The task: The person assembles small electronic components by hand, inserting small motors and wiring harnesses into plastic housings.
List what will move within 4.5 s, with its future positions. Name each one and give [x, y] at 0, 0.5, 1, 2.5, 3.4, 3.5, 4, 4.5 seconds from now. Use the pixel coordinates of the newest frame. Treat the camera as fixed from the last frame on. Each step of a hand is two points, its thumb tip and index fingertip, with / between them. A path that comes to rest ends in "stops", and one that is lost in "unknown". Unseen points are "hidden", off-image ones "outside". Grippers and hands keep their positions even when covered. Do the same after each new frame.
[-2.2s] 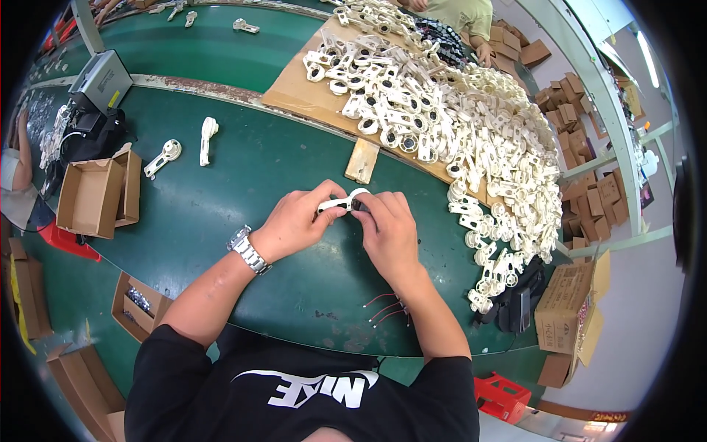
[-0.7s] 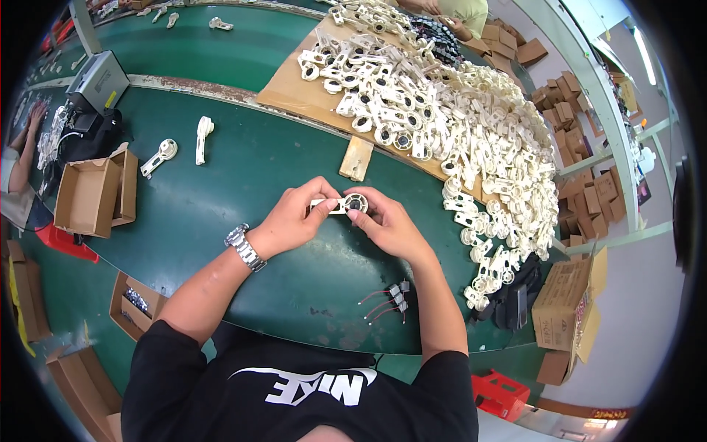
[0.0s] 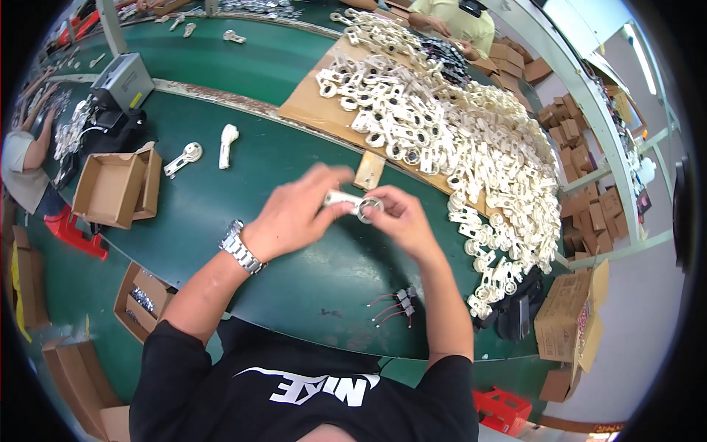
white plastic fan housing: [226, 145] [238, 145] [257, 138] [363, 193] [360, 184] [359, 183] [364, 191] [365, 207]
small motor with wires: [408, 291] [408, 291] [415, 285] [400, 189] [403, 191] [401, 191] [392, 196] [381, 204]
left hand: [346, 201]/[342, 181] [236, 164]/[218, 167] [250, 150]/[239, 143] [347, 198]/[353, 182] [346, 194]/[347, 178] [346, 193]/[346, 177] [350, 198]/[352, 182] [352, 213]/[356, 199]
right hand: [363, 209]/[363, 201] [417, 189]/[415, 168] [421, 302]/[406, 284] [388, 199]/[393, 187] [393, 197]/[399, 189] [392, 198]/[397, 191] [385, 205]/[392, 192] [381, 212]/[380, 201]

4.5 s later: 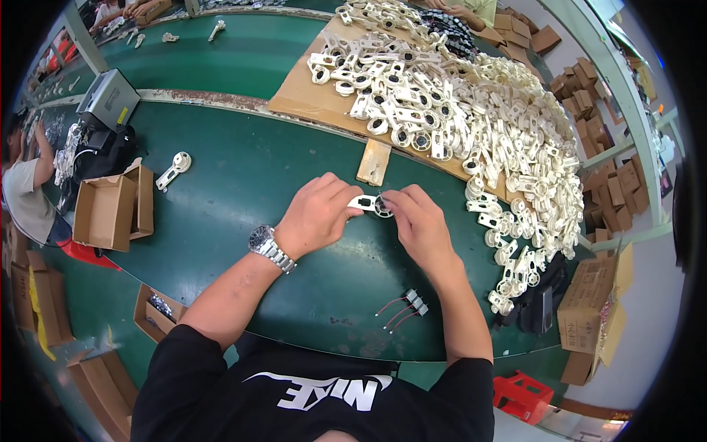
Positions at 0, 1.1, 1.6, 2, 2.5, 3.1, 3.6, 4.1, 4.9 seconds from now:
white plastic fan housing: [370, 204] [370, 201] [377, 209] [375, 212] [376, 215] [377, 208] [419, 122] hidden hidden
white plastic fan housing: [173, 170] [173, 170] [173, 170] [173, 170] [173, 170] [173, 170] [173, 170] [195, 145] [353, 183]
small motor with wires: [410, 295] [410, 295] [410, 295] [410, 295] [410, 295] [410, 295] [410, 295] [410, 295] [429, 243]
pair of small wired motors: [420, 306] [420, 306] [420, 306] [420, 306] [420, 306] [420, 306] [420, 306] [420, 305] [431, 254]
left hand: [357, 210]/[360, 195] [354, 208]/[356, 192] [359, 215]/[363, 198] [360, 217]/[364, 202] [361, 221]/[367, 205] [359, 212]/[365, 195] [236, 165]/[227, 152] [180, 163]/[177, 157] [332, 194]/[334, 181]
right hand: [389, 208]/[387, 196] [388, 212]/[387, 197] [380, 214]/[372, 200] [380, 213]/[371, 204] [381, 213]/[371, 207] [382, 208]/[372, 200] [435, 129]/[430, 120] [411, 310]/[419, 279] [413, 244]/[420, 238]

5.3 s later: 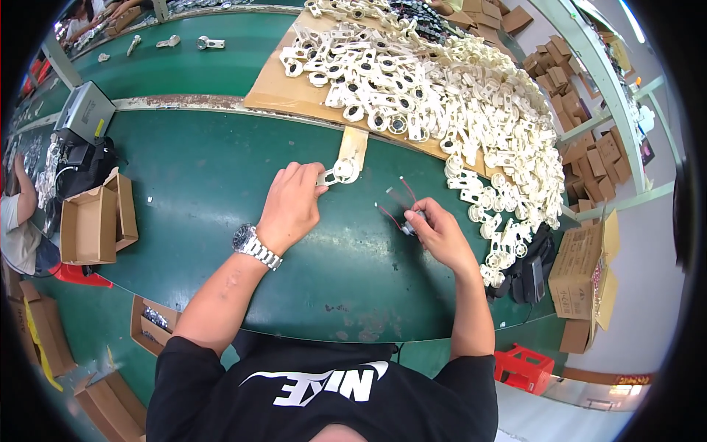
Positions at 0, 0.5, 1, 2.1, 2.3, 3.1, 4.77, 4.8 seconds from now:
white plastic fan housing: [339, 172] [346, 178] [333, 167] [348, 187] [350, 194] [352, 200] [255, 156] [255, 156]
small motor with wires: [418, 213] [413, 183] [390, 171] [361, 184] [363, 192] [362, 196] hidden hidden
pair of small wired motors: [408, 228] [400, 217] [400, 217] hidden hidden hidden [422, 257] [425, 259]
left hand: [318, 187]/[321, 173] [317, 189]/[327, 171] [306, 169]/[315, 169] [326, 191]/[334, 178] [330, 196]/[339, 189] [332, 202]/[343, 195] [418, 176]/[423, 156] [429, 180]/[433, 159]
right hand: [407, 216]/[410, 220] [411, 191]/[407, 172] [389, 179]/[391, 161] [364, 192]/[362, 181] [365, 198]/[363, 184] [352, 203]/[348, 195] [429, 271]/[424, 259] [430, 276]/[425, 262]

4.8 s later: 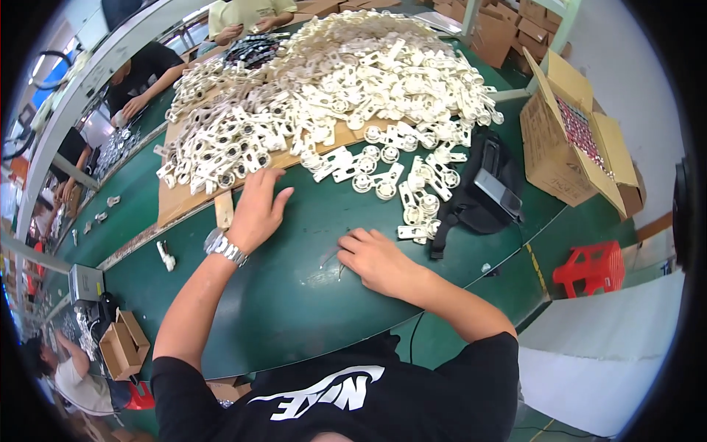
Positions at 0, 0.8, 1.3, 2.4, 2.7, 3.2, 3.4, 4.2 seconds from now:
pair of small wired motors: [344, 255] [355, 255] [355, 255] [355, 255] [355, 255] [358, 269] [361, 255] [339, 171]
bunch of empty white housings: [383, 175] [355, 188] [345, 189] [310, 202] [308, 202] [313, 202] [310, 204] [303, 217]
left hand: [288, 192]/[281, 173] [326, 172]/[307, 162] [317, 180]/[301, 164] [307, 251]/[310, 226] [290, 263]/[298, 252] [299, 261]/[296, 242] [280, 261]/[283, 244] [252, 251]/[249, 230]
right hand: [360, 267]/[346, 258] [350, 193]/[356, 166] [348, 155]/[366, 145] [382, 229]/[378, 211] [372, 203]/[381, 177] [360, 288]/[350, 272] [363, 262]/[352, 244] [341, 179]/[331, 163]

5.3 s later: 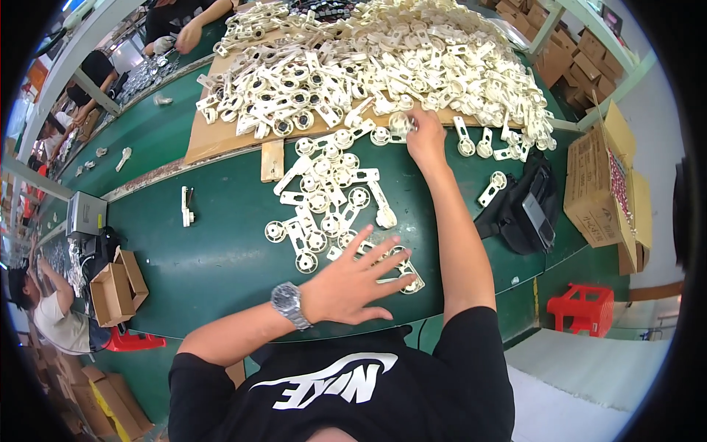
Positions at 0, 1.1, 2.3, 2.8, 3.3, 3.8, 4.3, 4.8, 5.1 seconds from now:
pair of small wired motors: [412, 123] [385, 188] [384, 189] [384, 191] [384, 186] [383, 179] [381, 172] [395, 158] [402, 156]
bunch of empty white housings: [329, 208] [312, 222] stops
heap of white housings with motors: [271, 94] [271, 94] [272, 86] [256, 71] [260, 68] [255, 61] [253, 63] [260, 63] [261, 65]
left hand: [393, 314]/[413, 278] [200, 209]/[186, 208] [299, 117]/[278, 69] [299, 85]/[278, 44] [242, 112]/[196, 101] [240, 108]/[202, 93] [231, 122]/[207, 119] [225, 107]/[210, 96] [391, 249]/[394, 210]
right hand: [412, 128]/[405, 117] [396, 195]/[376, 181] [395, 193]/[376, 178] [395, 196]/[375, 180] [392, 195]/[375, 178] [392, 184]/[375, 172] [385, 179]/[373, 161] [391, 159]/[395, 145] [402, 158]/[403, 143]

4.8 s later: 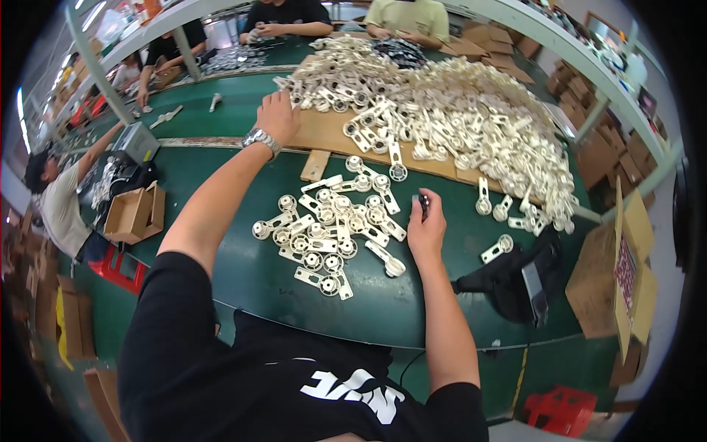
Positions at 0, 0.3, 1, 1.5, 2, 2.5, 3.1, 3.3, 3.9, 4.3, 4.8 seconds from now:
pair of small wired motors: [422, 201] [428, 200] [440, 209] stops
bunch of empty white housings: [329, 227] [328, 221] [323, 211] stops
tray of small wired motors: [625, 269] [625, 269] [625, 269] [625, 269] [625, 269] [625, 269] [633, 270] [632, 273] [634, 292] [636, 286] [626, 284]
left hand: [297, 109]/[288, 95] [390, 270]/[405, 238] [361, 246]/[364, 228] [360, 246]/[363, 229] [361, 247]/[364, 229] [358, 248]/[361, 232] [355, 245]/[361, 227] [353, 245]/[360, 226] [527, 255]/[526, 242] [631, 244]/[625, 247] [616, 253]/[616, 262]
right hand: [417, 200]/[425, 189] [427, 201]/[432, 189] [579, 222]/[594, 207] [611, 278]/[618, 296] [613, 276]/[625, 288] [602, 282]/[606, 290] [609, 271]/[627, 265] [614, 265]/[625, 260] [621, 269]/[619, 268] [614, 261]/[616, 265] [644, 268]/[638, 280]

